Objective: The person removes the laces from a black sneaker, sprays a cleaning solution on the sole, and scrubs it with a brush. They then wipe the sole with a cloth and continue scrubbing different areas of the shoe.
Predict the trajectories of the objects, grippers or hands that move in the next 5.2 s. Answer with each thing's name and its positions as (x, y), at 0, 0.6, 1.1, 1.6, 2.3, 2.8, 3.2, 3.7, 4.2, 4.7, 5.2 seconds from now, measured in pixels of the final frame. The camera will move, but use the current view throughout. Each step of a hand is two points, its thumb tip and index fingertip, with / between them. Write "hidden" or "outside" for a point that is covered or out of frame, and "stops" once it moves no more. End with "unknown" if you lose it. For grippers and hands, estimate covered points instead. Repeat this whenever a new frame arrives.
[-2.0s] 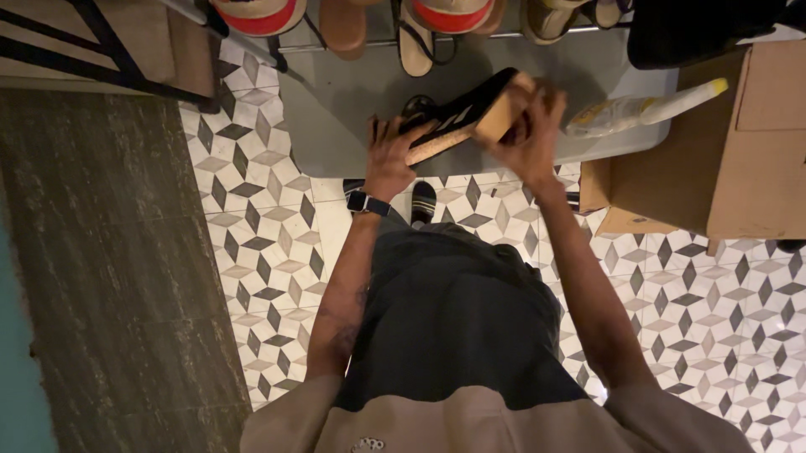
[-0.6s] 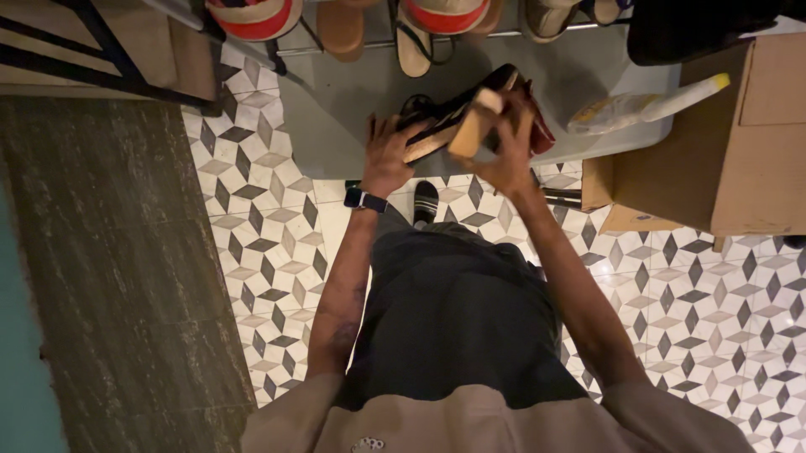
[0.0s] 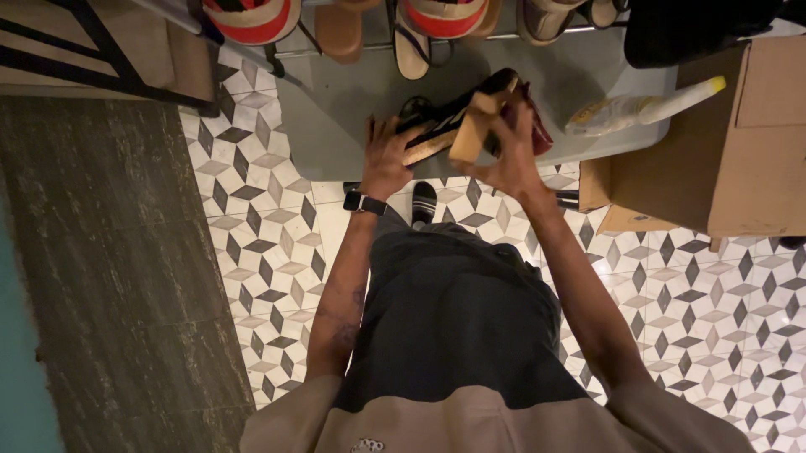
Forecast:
black sneaker with white stripes: (451, 117) (450, 119) (448, 120) (450, 111) (457, 105) (457, 104) (461, 104) stops
wooden scrub brush: (475, 128) (500, 98) (485, 111) (452, 134) (448, 139) (453, 135) (475, 116) (430, 155) (478, 115) (457, 135) (424, 167)
left hand: (403, 160)/(427, 124) (403, 164)/(425, 125) (407, 163)/(423, 124) (417, 164)/(424, 123) (434, 172)/(412, 118) (435, 166)/(420, 119) (434, 165)/(418, 113) (436, 177)/(413, 120) (434, 170)/(420, 119) (434, 170)/(417, 118) (426, 177)/(415, 128)
right hand: (456, 164)/(478, 108) (473, 121)/(548, 77) (459, 140)/(494, 93) (434, 169)/(455, 120) (427, 177)/(453, 123) (430, 162)/(465, 114) (459, 152)/(483, 103) (415, 189)/(432, 137) (453, 143)/(484, 99) (443, 169)/(464, 124) (413, 198)/(422, 153)

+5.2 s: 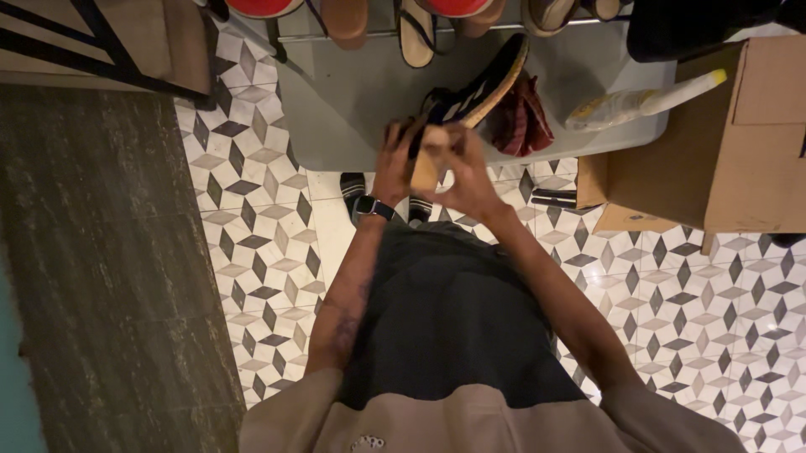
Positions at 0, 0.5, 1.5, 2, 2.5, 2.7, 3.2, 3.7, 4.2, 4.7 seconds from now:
black sneaker with white stripes: (470, 96) (471, 95) (472, 94) (472, 93) (469, 90) (467, 95) (468, 93) (454, 102) (452, 99) (461, 92)
wooden scrub brush: (428, 160) (454, 139) (439, 159) (428, 166) (456, 135) (424, 174) (432, 163) (485, 111) (496, 92) (519, 114)
left hand: (428, 171)/(419, 122) (437, 168)/(424, 118) (432, 162)/(421, 120) (428, 157)/(421, 118) (433, 165)/(419, 120) (427, 157)/(419, 116) (432, 161)/(419, 118) (432, 166)/(420, 117) (433, 169)/(421, 117) (429, 152)/(429, 108)
right hand: (416, 191)/(426, 145) (436, 168)/(464, 123) (430, 190)/(441, 142) (418, 197)/(427, 152) (438, 169)/(460, 122) (420, 205)/(418, 160) (425, 194)/(430, 150) (463, 142)/(482, 95) (477, 128)/(506, 86) (489, 135)/(521, 102)

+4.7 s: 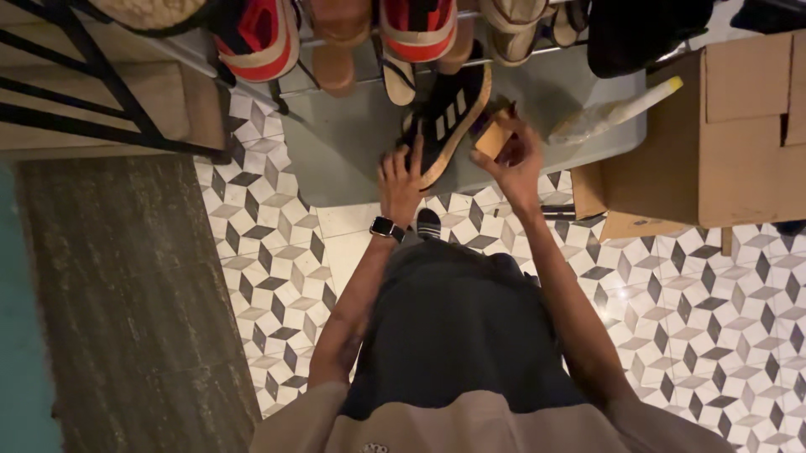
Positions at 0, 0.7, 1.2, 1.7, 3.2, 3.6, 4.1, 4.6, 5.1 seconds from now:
black sneaker with white stripes: (450, 120) (467, 121) (465, 119) (465, 119) (465, 119) (456, 123) (454, 123) (452, 130) (472, 137)
wooden scrub brush: (495, 135) (493, 173) (508, 179) (553, 133) (367, 142) (358, 158) stops
clear spray bottle with yellow nozzle: (607, 116) (607, 116) (607, 116) (607, 116) (466, 214) (451, 223) (465, 224) (465, 229) (451, 219)
left hand: (422, 177)/(417, 137) (456, 197)/(454, 151) (494, 193)/(497, 161) (532, 161)/(523, 128) (387, 160)/(370, 135) (422, 163)/(419, 150) (431, 175)/(386, 137) (421, 185)/(385, 138) (433, 188)/(406, 140)
right hand: (472, 156)/(499, 124) (529, 166)/(488, 165) (530, 172)/(485, 171) (603, 119)/(673, 102) (461, 177)/(461, 178) (452, 188)/(450, 178) (446, 189)/(448, 181) (451, 185)/(450, 179) (426, 181)/(433, 182)

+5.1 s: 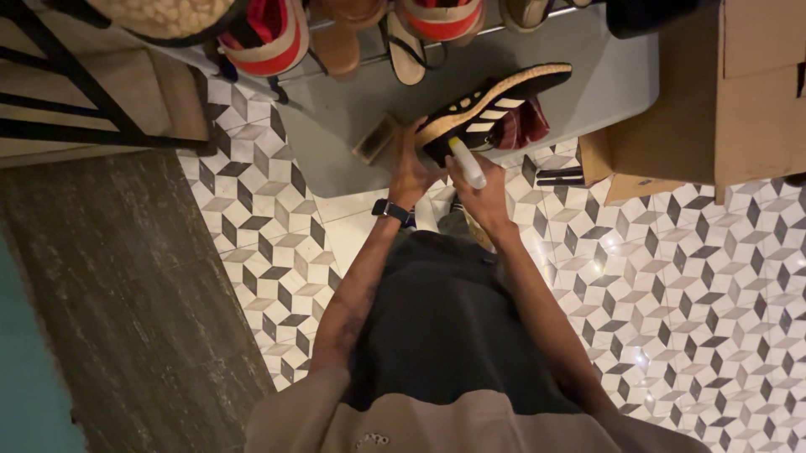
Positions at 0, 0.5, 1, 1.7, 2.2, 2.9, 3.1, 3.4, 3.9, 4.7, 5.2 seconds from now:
clear spray bottle with yellow nozzle: (472, 199) (472, 200) (467, 203) (469, 204) (468, 203) (474, 200) (481, 200) (489, 190) (510, 175) (566, 155) (585, 145)
right hand: (450, 162)/(456, 162) (448, 162)/(457, 155) (444, 167)/(453, 163) (445, 167)/(453, 159) (445, 165)/(454, 158) (456, 158)/(467, 146) (465, 156)/(471, 148) (478, 144)/(493, 126) (508, 124)/(513, 112) (571, 104)/(572, 105) (584, 103)/(584, 100)

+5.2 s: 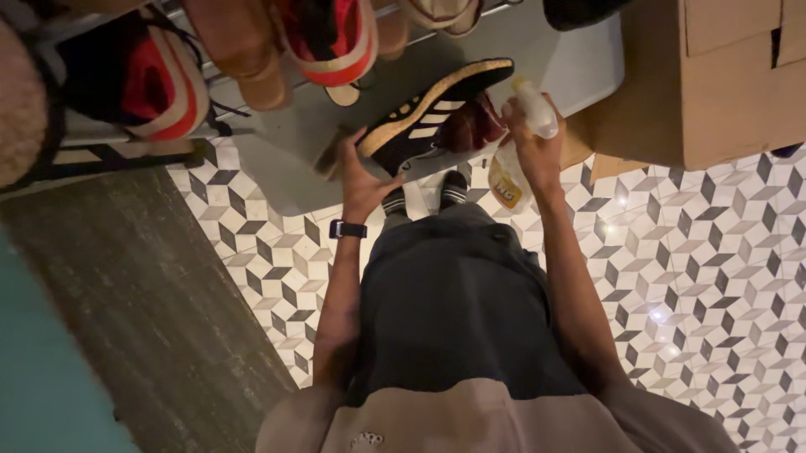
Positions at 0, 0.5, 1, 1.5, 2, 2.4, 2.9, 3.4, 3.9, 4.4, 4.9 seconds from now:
black sneaker with white stripes: (428, 113) (429, 116) (427, 124) (437, 120) (436, 115) (438, 114) (432, 122) (436, 125) (430, 125) (421, 130) (421, 130)
clear spray bottle with yellow nozzle: (518, 154) (535, 148) (540, 145) (533, 150) (485, 173) (468, 179) (477, 175) (487, 178) (477, 186) (484, 189) (387, 202)
left hand: (403, 174)/(364, 130) (406, 172)/(367, 131) (408, 175)/(367, 136) (411, 164)/(382, 121) (417, 161)/(394, 114) (414, 164)/(391, 115) (412, 167)/(389, 118) (418, 173)/(398, 126) (439, 169)/(418, 127) (504, 209)/(477, 139) (397, 199)/(393, 177)
right hand: (510, 112)/(512, 107) (517, 110)/(521, 103) (518, 117)/(525, 94) (501, 121)/(507, 112) (452, 146)/(458, 130) (436, 145)/(445, 135) (469, 139)/(474, 125) (474, 139)/(483, 124) (497, 135)/(480, 127) (441, 196)/(490, 144) (488, 148)/(495, 102)

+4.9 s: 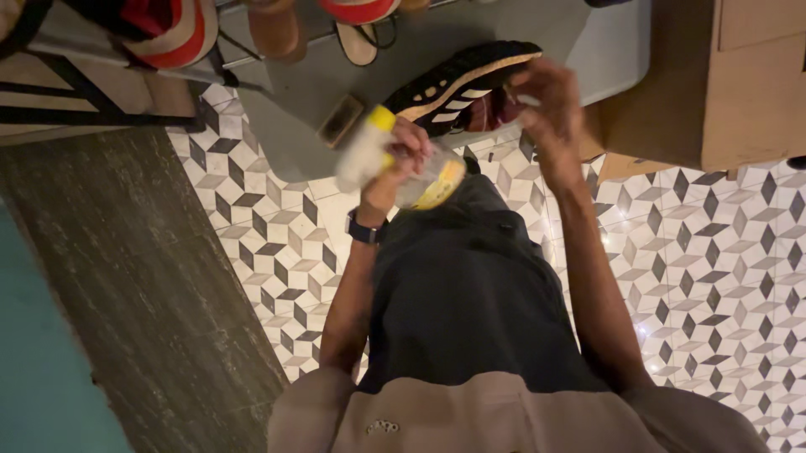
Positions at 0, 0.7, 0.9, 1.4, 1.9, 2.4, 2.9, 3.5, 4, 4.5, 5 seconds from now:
black sneaker with white stripes: (456, 89) (456, 89) (446, 84) (444, 76) (447, 74) stops
clear spray bottle with yellow nozzle: (405, 166) (427, 146) (420, 147) (429, 148) (442, 145) (447, 141) (449, 139) (448, 146) (461, 146) (466, 143) (437, 147)
left hand: (416, 164)/(413, 140) (456, 147)/(452, 129) (445, 131)/(445, 123) (448, 122)/(444, 117) (462, 126)/(457, 117) (467, 119)/(458, 118) (469, 115)/(458, 101) (466, 134)/(453, 118) (479, 131)/(471, 108) (482, 121)/(473, 103) (442, 117)/(434, 105)
right hand: (520, 114)/(529, 65) (505, 114)/(514, 75) (500, 93)/(513, 39) (501, 97)/(516, 65) (501, 93)/(517, 63) (501, 93)/(515, 64) (498, 90)/(517, 65) stops

